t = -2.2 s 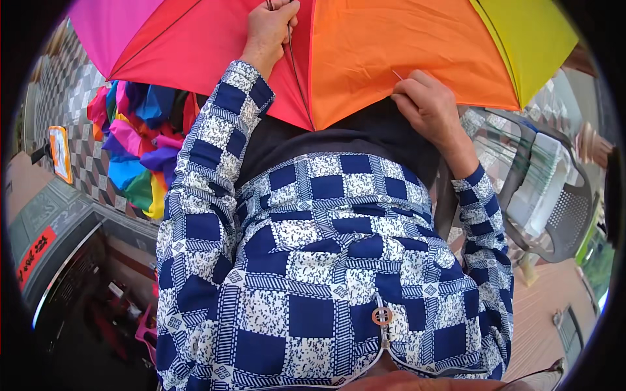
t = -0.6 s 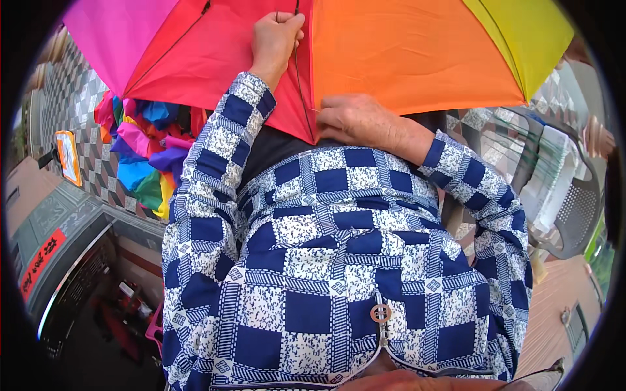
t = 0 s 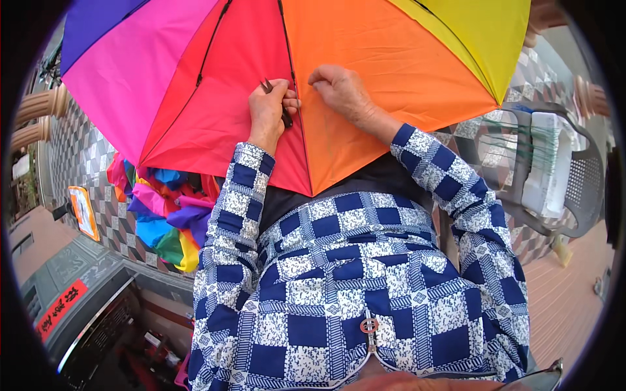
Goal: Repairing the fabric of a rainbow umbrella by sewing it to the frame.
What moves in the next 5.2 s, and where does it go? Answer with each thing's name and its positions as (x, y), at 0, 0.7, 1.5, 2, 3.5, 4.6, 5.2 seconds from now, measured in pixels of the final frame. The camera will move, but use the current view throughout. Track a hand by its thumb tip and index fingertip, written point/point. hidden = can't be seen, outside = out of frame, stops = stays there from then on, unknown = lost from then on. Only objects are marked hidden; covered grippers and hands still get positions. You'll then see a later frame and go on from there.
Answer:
small dark thread snips: (276, 100) (270, 104) (271, 94) (275, 96) (274, 85) (284, 93) (282, 97)
sewing needle with thread: (310, 89) (297, 81) (284, 80) (283, 77) (296, 77) (349, 45) (312, 82)
left hand: (284, 81)/(286, 83) (274, 83)/(275, 85) (275, 75)/(278, 77) (271, 77)/(276, 80) (288, 76)/(289, 79) (291, 79)/(294, 81) (288, 82)/(291, 83)
right hand: (317, 81)/(312, 80) (306, 80)/(306, 81) (291, 84)/(298, 84) (295, 87)/(298, 86) (302, 76)/(302, 77) (360, 41)/(354, 43) (322, 79)/(320, 79)

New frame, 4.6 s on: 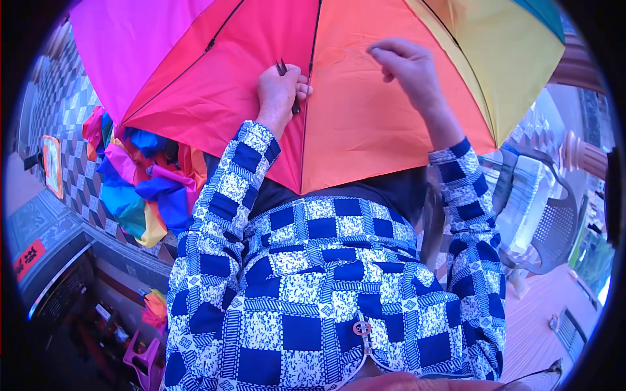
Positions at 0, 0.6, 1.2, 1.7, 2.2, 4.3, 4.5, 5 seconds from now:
small dark thread snips: (287, 80) (283, 83) (282, 84) (282, 84) (282, 72) (274, 78) stops
sewing needle with thread: (367, 52) (316, 76) (317, 74) (311, 75) (306, 73) (296, 68) stops
left hand: (298, 68)/(299, 71) (293, 70)/(295, 72) (292, 71)/(294, 72) (290, 70)/(293, 73) (297, 68)/(299, 72) (284, 66)/(286, 70) stops
right hand: (378, 51)/(371, 51) (326, 76)/(324, 76) (326, 73)/(325, 73) (320, 75)/(318, 75) (310, 73)/(310, 70) (316, 79)/(325, 76) (319, 77)/(324, 74) (314, 78)/(316, 77)

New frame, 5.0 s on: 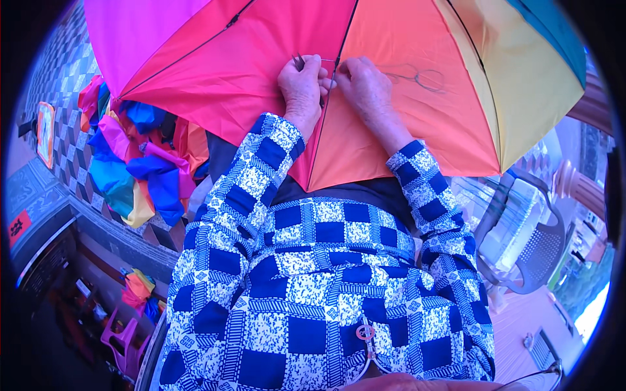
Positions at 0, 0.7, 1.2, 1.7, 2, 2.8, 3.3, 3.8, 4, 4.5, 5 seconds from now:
small dark thread snips: (300, 65) (301, 66) (305, 65) (305, 65) (309, 66) (304, 68) (309, 67) stops
sewing needle with thread: (328, 61) (328, 62) (331, 62) (332, 63) (334, 64) (331, 64) (334, 63) (336, 63) stops
left hand: (316, 56)/(318, 61) (317, 58)/(318, 62) (321, 59)/(321, 64) (322, 59)/(322, 64) (326, 58)/(326, 63) (322, 59)/(322, 64) (324, 57)/(323, 63) (327, 58)/(327, 64) stops

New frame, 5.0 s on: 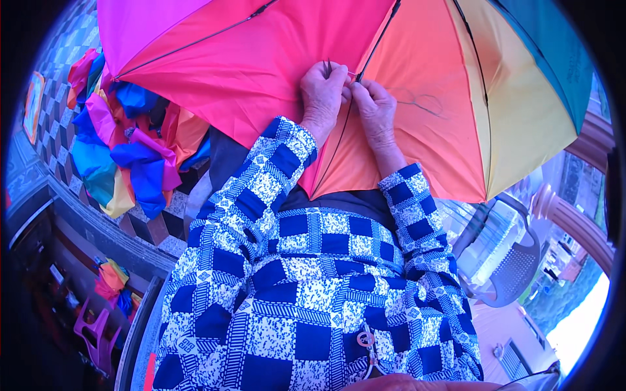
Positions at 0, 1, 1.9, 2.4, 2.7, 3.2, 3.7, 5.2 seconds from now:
sewing needle with thread: (353, 73) (352, 80) (355, 77) (353, 86) (356, 99) (356, 79) (379, 90) (538, 179)
left hand: (344, 67)/(343, 72) (349, 74)/(349, 77) (346, 71)/(345, 74) (347, 73)/(346, 76) (347, 73)/(345, 76) (347, 73)/(346, 76) (348, 72)/(346, 75) (351, 84)/(345, 83)
right hand: (356, 84)/(353, 87) (363, 91)/(363, 90) (364, 78)/(362, 77) (361, 90)/(359, 90) (367, 101)/(368, 99) (363, 78)/(362, 77) (388, 92)/(388, 92) (558, 186)/(557, 180)

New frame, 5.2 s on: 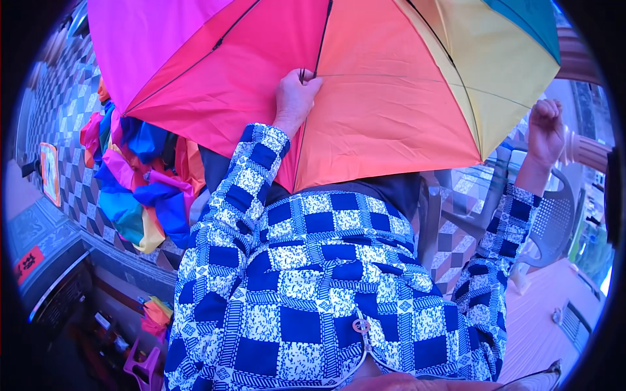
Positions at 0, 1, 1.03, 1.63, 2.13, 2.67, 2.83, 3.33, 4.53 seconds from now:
rainbow umbrella: (317, 68) (305, 68) (304, 69) (325, 72) (325, 72) (325, 72) (320, 76) (320, 77) (324, 91)
small dark thread snips: (302, 76) (285, 77) (286, 78) (307, 64) (300, 59) (284, 56) (303, 66) (308, 68) (306, 75)
sewing needle with thread: (535, 106) (534, 84) (533, 84) (526, 81) (321, 66) (360, 69) (440, 82) (498, 101) (492, 74)
left hand: (320, 78)/(315, 79) (300, 79)/(297, 82) (302, 80)/(299, 84) (321, 70)/(318, 69) (320, 61)/(318, 63) (303, 56)/(302, 59) (311, 65)/(305, 66) (314, 73)/(303, 71) (313, 78)/(305, 72)
right hand: (558, 104)/(555, 97) (542, 91)/(534, 83) (542, 90)/(533, 82) (537, 87)/(527, 75) (318, 79)/(315, 77) (384, 69)/(380, 67) (468, 77)/(468, 76) (503, 107)/(499, 100) (487, 79)/(480, 70)

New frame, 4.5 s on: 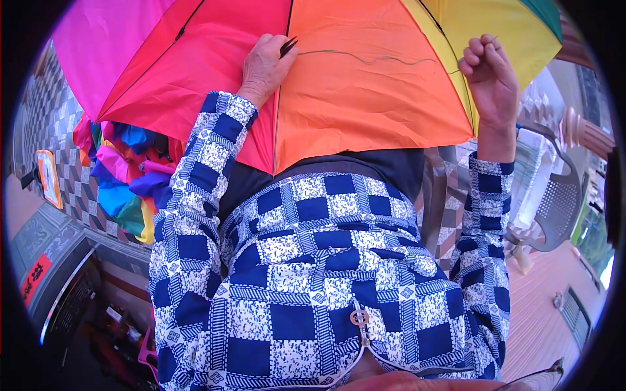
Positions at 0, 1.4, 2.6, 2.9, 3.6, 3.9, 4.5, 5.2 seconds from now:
small dark thread snips: (288, 47) (285, 42) (286, 32) (285, 33) (280, 34) stops
sewing needle with thread: (494, 38) (411, 39) (309, 32) (310, 39) (302, 50) stops
left hand: (296, 49)/(287, 44) (297, 46)/(289, 48) (302, 33)/(297, 33) (305, 34)/(302, 34) (302, 35)/(296, 37) (303, 35)/(301, 34) (306, 35)/(304, 36) (301, 32)/(298, 36)
right hand: (489, 43)/(480, 33) (422, 40)/(412, 35) (321, 52)/(315, 37) (312, 48)/(306, 43) (306, 61)/(302, 59) (309, 56)/(304, 55) stops

